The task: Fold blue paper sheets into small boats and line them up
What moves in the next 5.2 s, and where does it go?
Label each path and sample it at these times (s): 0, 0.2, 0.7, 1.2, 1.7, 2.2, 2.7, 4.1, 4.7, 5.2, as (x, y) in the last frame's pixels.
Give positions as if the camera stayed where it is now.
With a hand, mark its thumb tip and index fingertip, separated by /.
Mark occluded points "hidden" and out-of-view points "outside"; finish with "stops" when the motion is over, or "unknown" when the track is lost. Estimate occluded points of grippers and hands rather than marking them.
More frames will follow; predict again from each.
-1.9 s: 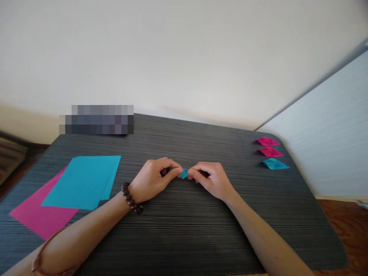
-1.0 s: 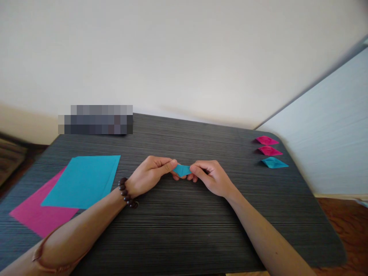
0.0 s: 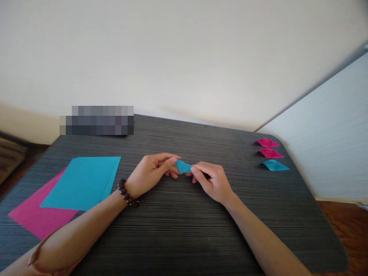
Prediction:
blue folded paper boat: (182, 167) (183, 160) (179, 164) (182, 169) (185, 169) (182, 171) (182, 171) (182, 175) (182, 175) (183, 171)
left hand: (179, 159)/(182, 161) (180, 160)/(179, 158) (179, 162)/(182, 158) (181, 169)/(186, 161) (183, 169)/(186, 160) (179, 169)/(176, 169) (175, 170)/(167, 178) (178, 172)/(167, 179) (179, 173)/(169, 179) (178, 171)/(171, 177)
right hand: (193, 171)/(187, 176) (195, 169)/(187, 162) (185, 177)/(181, 168) (186, 175)/(184, 172) (189, 172)/(188, 171) (187, 172)/(188, 176) (189, 172)/(191, 176) (188, 173)/(192, 182) stops

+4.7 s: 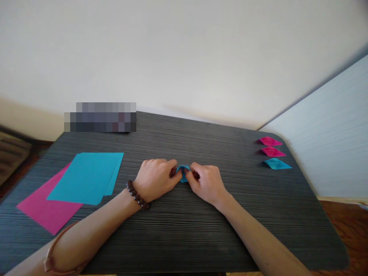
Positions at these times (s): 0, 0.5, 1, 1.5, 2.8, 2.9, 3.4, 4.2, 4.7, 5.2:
left hand: (180, 170)/(171, 176) (179, 167)/(172, 174) (181, 169)/(173, 174) (182, 170)/(183, 169) (184, 169)/(184, 172) (184, 168)/(184, 175) (184, 167)/(184, 169) (185, 171)/(187, 162) (184, 172)/(184, 169) (184, 167)/(185, 165)
right hand: (188, 171)/(193, 179) (189, 170)/(193, 177) (188, 171)/(194, 179) (188, 168)/(191, 163) (189, 170)/(189, 166) (189, 170)/(190, 163) (188, 171)/(188, 166) (191, 168)/(190, 170) (187, 172)/(187, 170) (189, 168)/(187, 167)

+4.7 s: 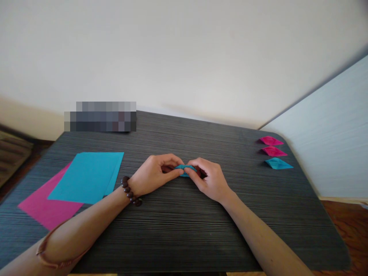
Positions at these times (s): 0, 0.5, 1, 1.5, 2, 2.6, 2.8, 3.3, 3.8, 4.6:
blue folded paper boat: (185, 169) (186, 168) (185, 169) (185, 169) (186, 165) (187, 158) (187, 157) (187, 159) (186, 161) (186, 163)
left hand: (185, 172)/(184, 169) (184, 167)/(185, 165) (183, 168)/(184, 167) (184, 168)/(187, 165) (182, 162)/(183, 158) (177, 155)/(177, 155) (176, 153)/(176, 153) (178, 159)/(178, 154) (182, 164)/(182, 164) (182, 165)/(180, 163)
right hand: (188, 171)/(187, 170) (189, 168)/(187, 166) (188, 169)/(187, 167) (190, 167)/(187, 167) (194, 164)/(190, 161) (199, 159)/(195, 155) (200, 158)/(197, 155) (199, 159)/(197, 156) (192, 169)/(188, 161) (191, 165)/(191, 164)

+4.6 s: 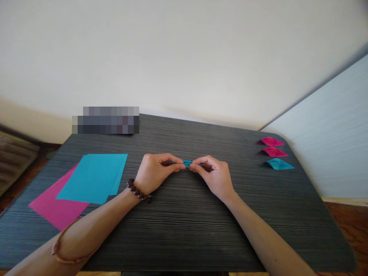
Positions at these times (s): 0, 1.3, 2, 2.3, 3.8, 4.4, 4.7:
blue folded paper boat: (187, 163) (186, 171) (185, 172) (185, 172) (185, 171) (186, 171) (188, 172)
left hand: (184, 166)/(182, 164) (182, 169)/(185, 167) (182, 169)/(182, 172) (182, 179)/(185, 172) (177, 169)/(180, 170) (184, 174)/(190, 169) (183, 171)/(183, 178)
right hand: (192, 166)/(193, 165) (193, 167)/(187, 166) (192, 170)/(194, 170) (195, 169)/(194, 171) (196, 173)/(192, 174) (194, 172)/(191, 173) (197, 176)/(198, 181)

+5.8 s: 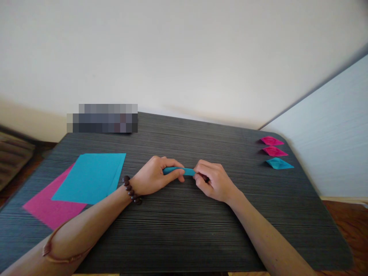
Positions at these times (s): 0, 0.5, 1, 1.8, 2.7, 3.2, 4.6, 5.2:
left hand: (184, 172)/(184, 178) (184, 171)/(183, 164) (181, 173)/(189, 169) (176, 176)/(185, 174) (177, 171)/(183, 168) (176, 173)/(181, 173) (179, 171)/(180, 172) (180, 174)/(181, 174)
right hand: (197, 176)/(197, 181) (191, 177)/(187, 170) (190, 176)/(189, 171) (195, 173)/(194, 175) (194, 177)/(192, 172) (191, 180)/(193, 177) (191, 173)/(189, 171) (190, 176)/(187, 174)

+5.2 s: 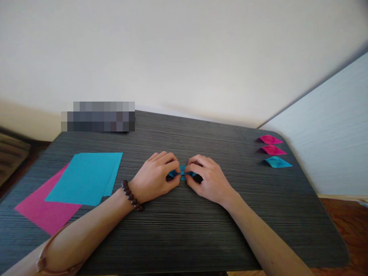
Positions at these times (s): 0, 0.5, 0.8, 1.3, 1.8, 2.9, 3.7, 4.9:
blue folded paper boat: (183, 172) (183, 172) (182, 172) (182, 172) (182, 172) (181, 168) (181, 169) (189, 158)
left hand: (178, 173)/(179, 174) (177, 172)/(179, 172) (179, 174)/(178, 173) (175, 172)/(177, 171) (175, 173)/(177, 171) (172, 170)/(175, 164) (173, 172)/(175, 163) (180, 170)/(184, 151)
right hand: (189, 176)/(186, 173) (189, 174)/(186, 172) (189, 174)/(187, 175) (189, 173)/(186, 171) (189, 174)/(185, 172) (196, 172)/(192, 171) (195, 171)/(192, 169) (203, 163)/(201, 157)

